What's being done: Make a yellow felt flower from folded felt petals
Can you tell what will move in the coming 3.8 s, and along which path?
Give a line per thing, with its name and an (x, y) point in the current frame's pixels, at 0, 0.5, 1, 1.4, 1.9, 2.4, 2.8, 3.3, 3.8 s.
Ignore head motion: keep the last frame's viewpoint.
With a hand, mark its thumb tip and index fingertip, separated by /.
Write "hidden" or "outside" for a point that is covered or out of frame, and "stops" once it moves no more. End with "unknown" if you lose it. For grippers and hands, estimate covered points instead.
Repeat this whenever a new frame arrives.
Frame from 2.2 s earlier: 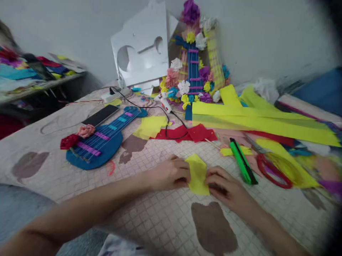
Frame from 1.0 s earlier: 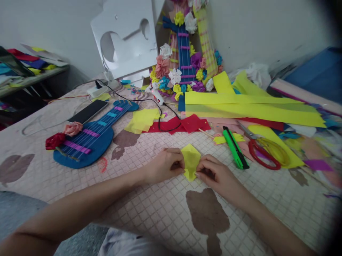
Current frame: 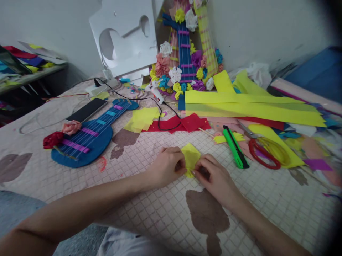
left hand: (184, 169)/(181, 170) (184, 169)/(186, 170) (187, 178)/(186, 169) (187, 175)/(185, 169) (190, 174)/(192, 176) (188, 176)/(191, 173) (187, 175)/(190, 168) (191, 181)/(191, 172) (186, 166)/(187, 168)
right hand: (197, 171)/(198, 173) (196, 170)/(194, 173) (195, 177)/(194, 172) (193, 174)/(194, 172) (192, 175)/(194, 173) (206, 166)/(202, 164) (200, 170)/(199, 166) (200, 168)/(199, 165) (201, 166)/(201, 163)

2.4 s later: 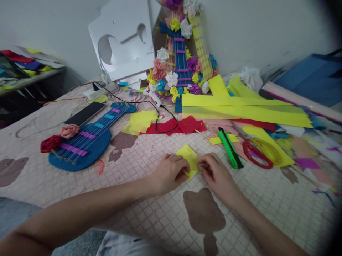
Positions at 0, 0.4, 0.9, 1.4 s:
left hand: (185, 177)/(188, 174) (184, 177)/(187, 170) (188, 182)/(187, 173) (182, 167)/(183, 169)
right hand: (202, 167)/(198, 165) (196, 171)/(196, 167) (196, 169)/(196, 166) (198, 167)/(197, 164)

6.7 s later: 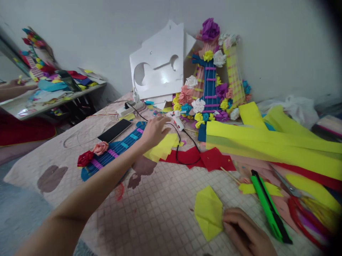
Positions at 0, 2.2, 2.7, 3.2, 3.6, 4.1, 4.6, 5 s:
left hand: (169, 129)/(171, 123) (204, 228)/(203, 226) (202, 229)/(201, 227) (202, 229)/(201, 227) (201, 225)/(201, 224) (202, 225)/(201, 224) (201, 228)/(202, 223) (199, 224)/(201, 222)

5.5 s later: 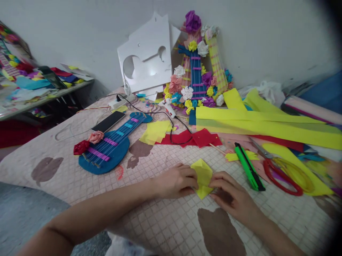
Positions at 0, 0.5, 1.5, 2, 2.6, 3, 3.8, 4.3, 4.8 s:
small yellow felt piece: (203, 177) (203, 176) (202, 173) (203, 171) (205, 176) (202, 178) (198, 176) stops
left hand: (196, 192)/(196, 192) (196, 190)/(197, 191) (199, 203)/(205, 196) (204, 190)/(201, 191) (198, 188)/(200, 183) (192, 178)/(189, 181) (186, 181)/(186, 182) (185, 182)/(187, 180) (186, 179)/(185, 180)
right hand: (214, 194)/(210, 190) (213, 195)/(205, 194) (218, 196)/(208, 194) (214, 192)/(207, 189) (207, 191)/(204, 193) (219, 188)/(214, 184) (213, 189)/(207, 185) (212, 187)/(207, 186) (211, 183)/(210, 186)

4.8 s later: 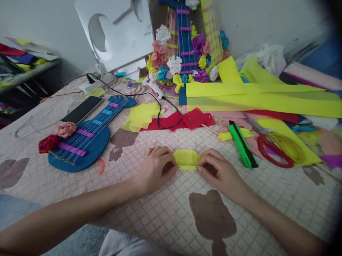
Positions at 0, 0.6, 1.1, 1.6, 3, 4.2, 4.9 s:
small yellow felt piece: (186, 159) (187, 158) (186, 159) (187, 158) (185, 159) (190, 162) (182, 150)
left hand: (175, 166)/(175, 167) (175, 164)/(174, 166) (174, 163)/(173, 165) (173, 164)/(173, 166) (173, 165)/(173, 161) (192, 155)/(191, 151) (175, 145)/(175, 140)
right hand: (202, 167)/(201, 170) (201, 165)/(202, 169) (201, 164)/(201, 166) (201, 164)/(201, 166) (200, 164)/(200, 162) (214, 155)/(213, 151) (198, 169)/(198, 164)

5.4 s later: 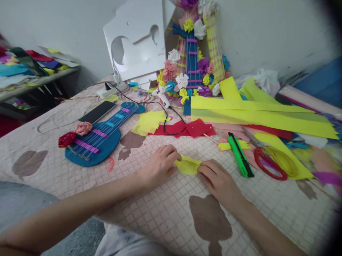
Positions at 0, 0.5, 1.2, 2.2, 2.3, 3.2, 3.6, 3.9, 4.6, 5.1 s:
left hand: (173, 166)/(180, 162) (179, 163)/(179, 163) (178, 162)/(178, 162) (177, 161)/(176, 162) (177, 161)/(177, 161) (178, 160)/(181, 159) (185, 163)/(182, 162) (178, 161)/(180, 161) (180, 162)/(181, 161) (180, 165)/(180, 159)
right hand: (201, 174)/(196, 175) (202, 173)/(201, 173) (202, 168)/(203, 171) (201, 168)/(202, 172) (201, 167)/(202, 171) (202, 168)/(200, 167) (196, 167)/(198, 167) (202, 168)/(199, 167) (202, 170)/(197, 168) (200, 171)/(200, 167)

